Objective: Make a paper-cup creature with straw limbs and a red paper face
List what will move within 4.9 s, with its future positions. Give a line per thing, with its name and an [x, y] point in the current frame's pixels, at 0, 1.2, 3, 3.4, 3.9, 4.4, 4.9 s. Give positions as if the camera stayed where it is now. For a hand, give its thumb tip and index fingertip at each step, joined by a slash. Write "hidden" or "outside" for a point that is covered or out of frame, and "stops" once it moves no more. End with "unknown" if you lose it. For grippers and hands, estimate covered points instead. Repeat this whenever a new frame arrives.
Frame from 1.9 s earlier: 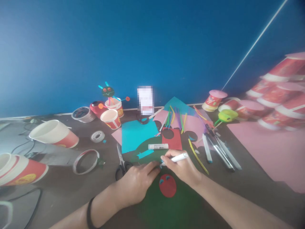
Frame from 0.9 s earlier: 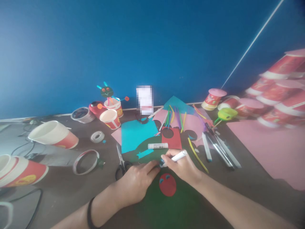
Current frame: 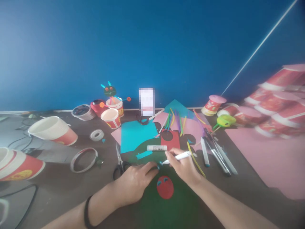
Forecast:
white marker pen: [177, 158] [190, 199] [202, 143] [200, 134] stops
white glue stick: [157, 148] [157, 148] [157, 148] [157, 148] [157, 148] [156, 152] [164, 176]
left hand: [143, 182]/[158, 172] [147, 224]/[139, 171] [113, 217]/[109, 189] [134, 200]/[136, 185] [141, 197]/[144, 189] [146, 186]/[147, 173] [161, 194]/[155, 200]
right hand: [167, 153]/[171, 163] [184, 175]/[181, 202] [197, 152]/[197, 136] [181, 165]/[176, 163] [172, 159]/[166, 149] [154, 155]/[153, 154] [163, 176]/[161, 178]

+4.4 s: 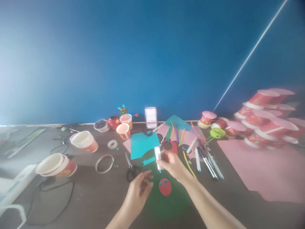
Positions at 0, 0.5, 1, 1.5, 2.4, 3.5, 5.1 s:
white glue stick: [159, 158] [165, 176] [170, 192] [171, 185] [169, 181] [160, 200] hidden
left hand: [152, 181]/[152, 173] [162, 186]/[158, 191] [164, 197]/[166, 207] [165, 188]/[166, 200] [162, 186]/[161, 194] [153, 183]/[150, 194] [128, 179]/[129, 177]
right hand: [157, 160]/[156, 160] [163, 174]/[162, 176] [169, 187]/[167, 189] [170, 180]/[169, 184] [168, 175]/[168, 183] [161, 206]/[156, 194] unknown

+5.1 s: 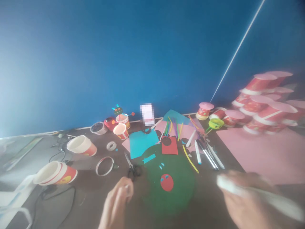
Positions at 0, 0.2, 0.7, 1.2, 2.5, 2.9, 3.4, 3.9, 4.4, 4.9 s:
white glue stick: hidden [200, 167] [189, 162] [193, 158] [181, 173] [180, 173] [179, 171] [180, 174] [183, 174] [185, 167]
translucent glue stick cap: [128, 189] [148, 181] hidden hidden hidden hidden hidden hidden hidden hidden
tiny blue paper cutout: [161, 167] [161, 167] [161, 167] [161, 167] [168, 168] [168, 168] [167, 169] [167, 168] [167, 169] [162, 166]
left hand: [126, 182]/[127, 179] [149, 182]/[149, 185] [150, 171]/[153, 167] [159, 164]/[160, 163] [166, 170]/[166, 171] [166, 168]/[165, 162] [167, 169]/[165, 161] [166, 169]/[164, 161] [165, 169]/[163, 161] [160, 167]/[159, 158]

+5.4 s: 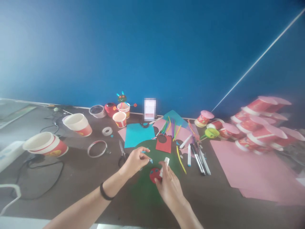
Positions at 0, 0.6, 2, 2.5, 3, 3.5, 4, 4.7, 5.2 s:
translucent glue stick cap: hidden hidden [141, 165] [141, 164] [143, 163] [147, 158] hidden hidden hidden
round red paper face: [155, 176] [155, 176] [157, 181] [158, 182] [159, 182] [157, 183] [160, 178] stops
left hand: [149, 160]/[149, 153] [145, 162]/[147, 154] [150, 178]/[155, 158] [152, 178]/[157, 159] [155, 178]/[157, 159] [151, 176]/[157, 157] [148, 172]/[154, 157] [149, 173]/[157, 160] [151, 177]/[157, 160]
right hand: [162, 179]/[159, 165] [163, 179]/[158, 165] [165, 178]/[160, 164] [163, 185]/[160, 170] [162, 185]/[160, 169] [162, 179]/[160, 175] [163, 173]/[164, 176] stops

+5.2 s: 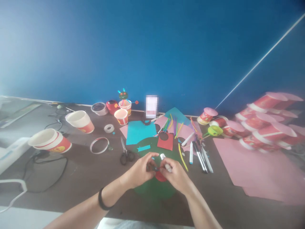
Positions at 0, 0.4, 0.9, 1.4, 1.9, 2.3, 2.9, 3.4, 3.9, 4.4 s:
white glue stick: [166, 163] [166, 163] [166, 163] [166, 163] [165, 163] [165, 162] [165, 162] [164, 164] [160, 163] [161, 165]
round red paper face: [161, 175] [161, 176] [161, 176] [160, 176] [159, 176] [158, 174] [156, 172] [155, 174] [155, 180] [153, 179]
left hand: [152, 173]/[159, 157] [153, 172]/[160, 157] [153, 171]/[160, 156] [153, 171]/[160, 157] [152, 172]/[159, 154] [151, 169]/[156, 150] [150, 169]/[152, 148] [150, 170]/[152, 155] [148, 175]/[152, 161] [147, 176]/[149, 171]
right hand: [163, 169]/[164, 172] [163, 170]/[164, 172] [163, 170]/[163, 172] [162, 170]/[163, 172] [162, 173]/[162, 174] [162, 170]/[162, 171] [160, 167]/[162, 170] [158, 169]/[160, 172] [156, 170]/[157, 174] [155, 173]/[155, 171]

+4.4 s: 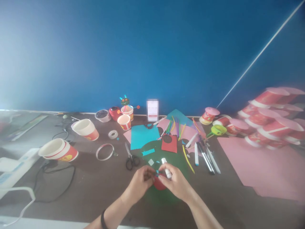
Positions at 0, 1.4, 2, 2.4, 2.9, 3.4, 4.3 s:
white glue stick: [167, 168] [179, 164] [179, 164] [178, 164] [175, 161] [178, 161] [177, 175]
tiny blue paper cutout: [158, 162] [159, 162] [159, 162] [159, 163] [162, 163] stops
left hand: [154, 180]/[155, 174] [156, 162]/[159, 161] [156, 163]/[159, 163] [156, 163]/[159, 164] [158, 165]/[163, 163] [162, 167]/[165, 164] [163, 161]/[163, 165]
right hand: [162, 176]/[161, 174] [174, 169]/[173, 163] [174, 169]/[172, 162] [173, 169]/[172, 162] [171, 169]/[169, 159] [171, 164]/[173, 156] [174, 177]/[170, 168]

